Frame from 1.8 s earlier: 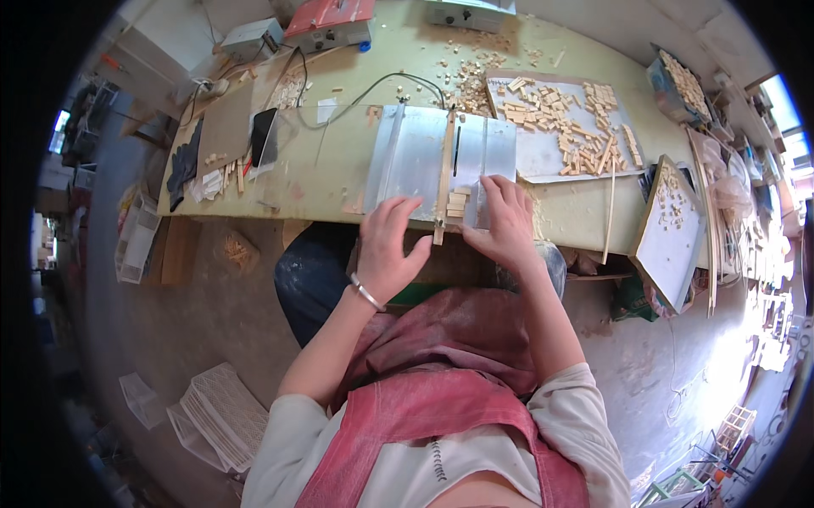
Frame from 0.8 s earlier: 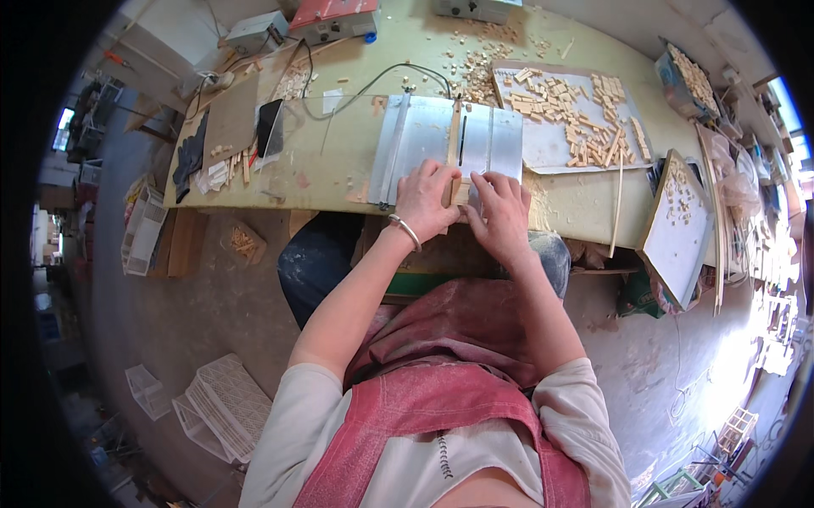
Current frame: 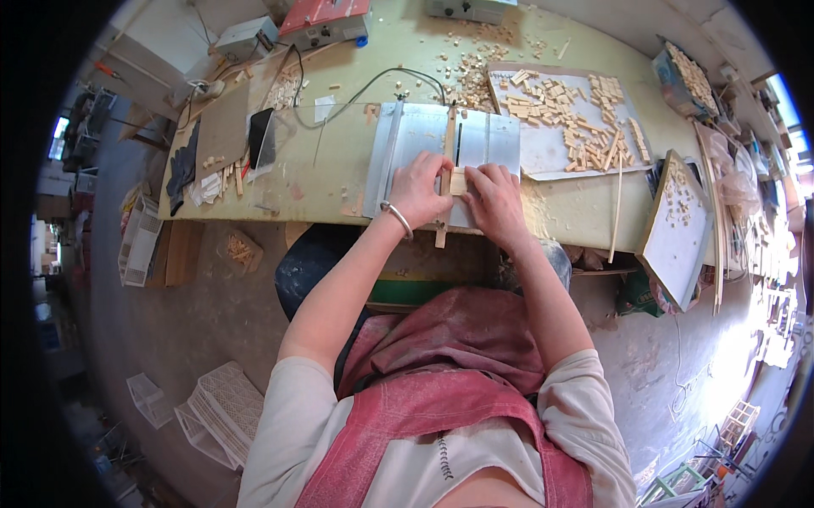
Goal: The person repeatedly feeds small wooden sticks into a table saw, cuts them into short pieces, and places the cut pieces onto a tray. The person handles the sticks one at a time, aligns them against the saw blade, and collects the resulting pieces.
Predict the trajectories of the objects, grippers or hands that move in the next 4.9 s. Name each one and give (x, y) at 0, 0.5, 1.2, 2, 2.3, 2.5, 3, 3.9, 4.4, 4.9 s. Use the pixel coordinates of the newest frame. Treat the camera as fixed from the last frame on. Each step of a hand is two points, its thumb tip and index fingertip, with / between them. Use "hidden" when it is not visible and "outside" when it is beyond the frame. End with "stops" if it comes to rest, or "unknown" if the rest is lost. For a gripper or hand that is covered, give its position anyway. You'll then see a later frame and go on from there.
bunch of short wooden sticks: (458, 180) (460, 165) (463, 168) (454, 192) (455, 187) (455, 182) (456, 173) (457, 158) (455, 192) (454, 193)
left hand: (450, 196)/(447, 171) (450, 178)/(448, 154) (446, 199)/(445, 174) (448, 208)/(446, 181) (448, 200)/(445, 173) (449, 196)/(446, 168) (450, 187)/(447, 160) (449, 173)/(447, 147) (445, 210)/(444, 183) (443, 211)/(443, 184)
right hand: (466, 196)/(466, 171) (467, 181)/(468, 154) (469, 181)/(471, 158) (460, 208)/(463, 185) (462, 202)/(465, 188) (462, 195)/(467, 173) (462, 188)/(464, 165) (463, 173)/(466, 151) (465, 207)/(468, 182) (478, 198)/(462, 192)

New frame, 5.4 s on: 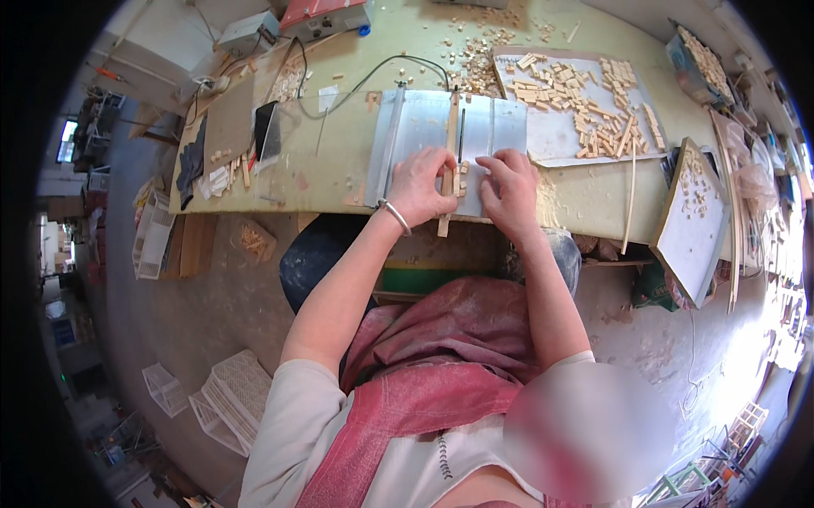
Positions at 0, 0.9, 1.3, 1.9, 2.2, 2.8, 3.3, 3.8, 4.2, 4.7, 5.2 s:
bunch of short wooden sticks: (459, 180) (463, 197) (461, 214) hidden hidden hidden hidden hidden hidden hidden hidden
left hand: (450, 197)/(448, 170) (450, 211)/(449, 181) (450, 224)/(453, 197) (344, 258)/(338, 233) (320, 267)/(314, 253) (322, 269)/(318, 256) stops
right hand: (485, 178)/(479, 165) (487, 190)/(473, 174) (475, 208)/(469, 199) (490, 183)/(491, 175) (495, 158)/(497, 152) (546, 121)/(542, 112) (520, 119)/(523, 113) (553, 118)/(553, 110) (537, 117)/(534, 114) (517, 124)/(528, 111) (524, 126)/(525, 112)

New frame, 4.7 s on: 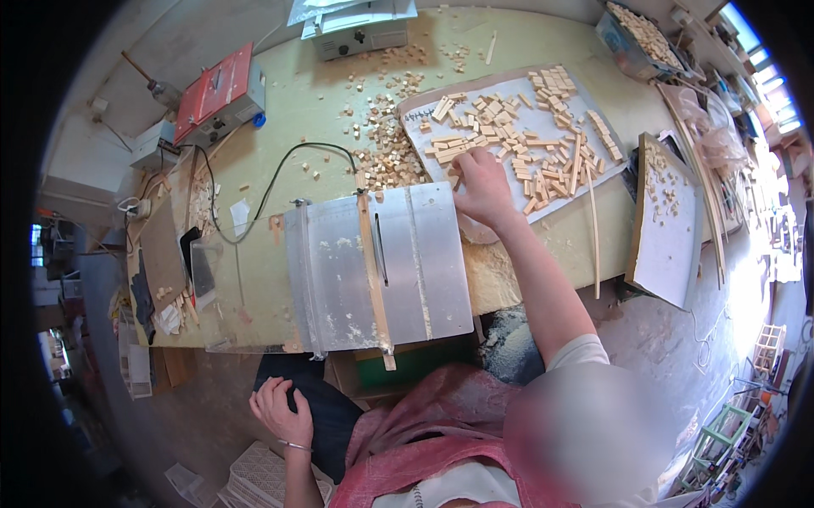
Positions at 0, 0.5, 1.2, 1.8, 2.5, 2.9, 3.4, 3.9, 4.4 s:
bunch of short wooden sticks: (458, 175) (460, 177) (464, 178) (489, 195) (399, 299) stops
left hand: (295, 393)/(288, 386) (295, 393)/(288, 384) (295, 392)/(287, 384) (297, 388)/(288, 379) (391, 328)/(377, 293) (393, 316)/(385, 284) (398, 315)/(388, 284) (397, 317)/(387, 283) (392, 313)/(382, 285)
right hand: (448, 189)/(457, 168) (457, 189)/(454, 172) (453, 194)/(457, 167) (486, 210)/(500, 184) (409, 330)/(413, 269) (409, 328)/(412, 277) (413, 334)/(401, 306) (414, 311)/(401, 297) (414, 311)/(403, 296)

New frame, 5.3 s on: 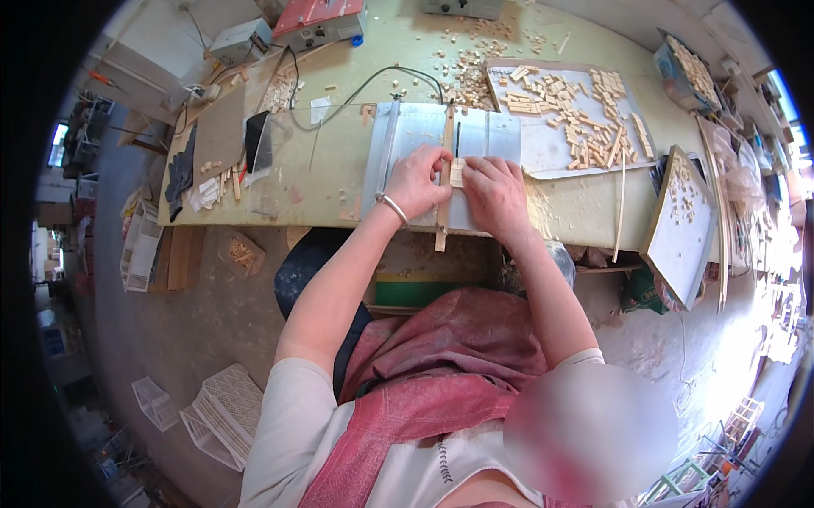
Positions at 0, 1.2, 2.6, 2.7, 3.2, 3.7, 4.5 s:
bunch of short wooden sticks: (458, 173) (460, 202) (454, 177) (454, 174) (456, 158) (454, 162) (457, 148)
left hand: (448, 186)/(447, 163) (442, 212)/(440, 191) (448, 193)/(447, 165) (448, 189)/(446, 161) (448, 174)/(446, 147) (446, 190)/(444, 161) (457, 272)/(459, 251)
right hand: (469, 185)/(467, 173) (467, 203)/(465, 192) (464, 194)/(464, 191) (463, 190)/(463, 187) (465, 175)/(465, 172) (469, 181)/(470, 178) (584, 216)/(589, 207)

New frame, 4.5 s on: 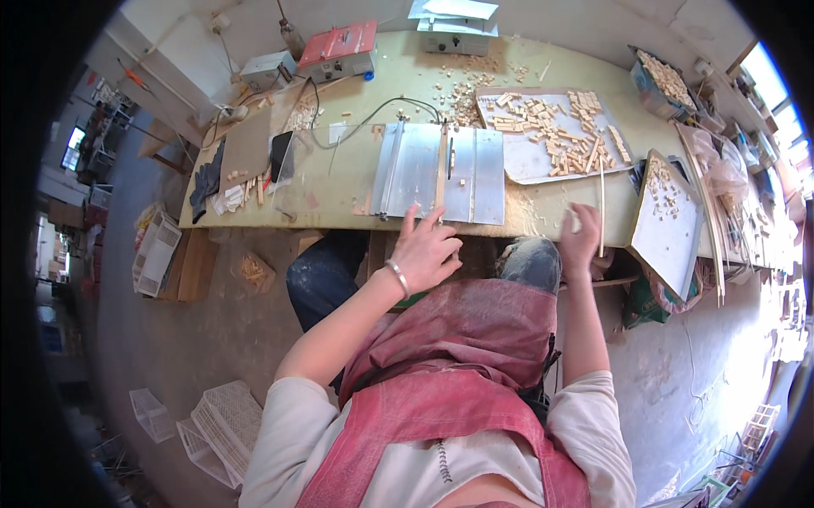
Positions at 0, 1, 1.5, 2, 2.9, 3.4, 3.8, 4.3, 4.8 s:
long thin wooden stick: (602, 207) (525, 215) (524, 157) (531, 184) (613, 209) stops
bunch of longer wooden strips: (505, 127) (505, 127) (505, 127) (505, 127) (509, 125) (510, 159) (518, 168) stops
left hand: (454, 263)/(455, 245) (331, 261)/(320, 244) (327, 268)/(317, 252) (323, 269)/(317, 255) stops
right hand: (567, 214)/(570, 206) (572, 233)/(569, 227) (560, 192)/(557, 185) (561, 213)/(559, 207) (521, 146)/(518, 134) (514, 169)/(516, 165) (556, 158)/(557, 151) (557, 164)/(560, 149) (548, 170)/(556, 151)

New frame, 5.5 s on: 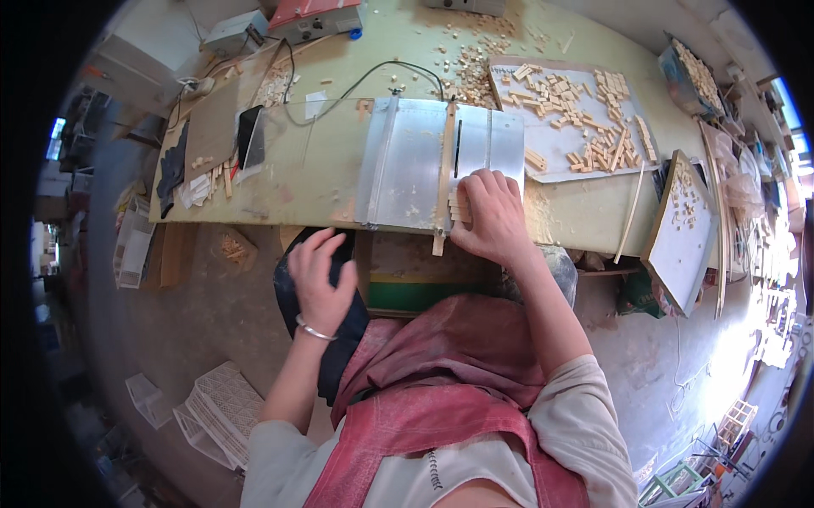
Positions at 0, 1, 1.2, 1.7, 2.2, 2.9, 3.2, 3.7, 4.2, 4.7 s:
bunch of short wooden sticks: (459, 206) (455, 204) (453, 205) (455, 205) (455, 204) (456, 191) (457, 182) (458, 165) (460, 167) (456, 199)
left hand: (347, 265)/(339, 239) (445, 221)/(450, 189) (446, 221)/(450, 190) (443, 222)/(448, 188) (443, 221)/(448, 188) (441, 206)/(442, 176) (442, 197)/(443, 169) (444, 180)/(444, 153) (444, 186)/(444, 156) (438, 220)/(439, 192)
right hand: (462, 223)/(468, 188) (453, 240)/(467, 194) (453, 246)/(464, 198) (454, 238)/(468, 197) (469, 223)/(469, 190) (470, 209)/(467, 179) (470, 199)/(468, 171) (473, 182)/(470, 154) (472, 183)/(472, 156) (468, 212)/(469, 182)

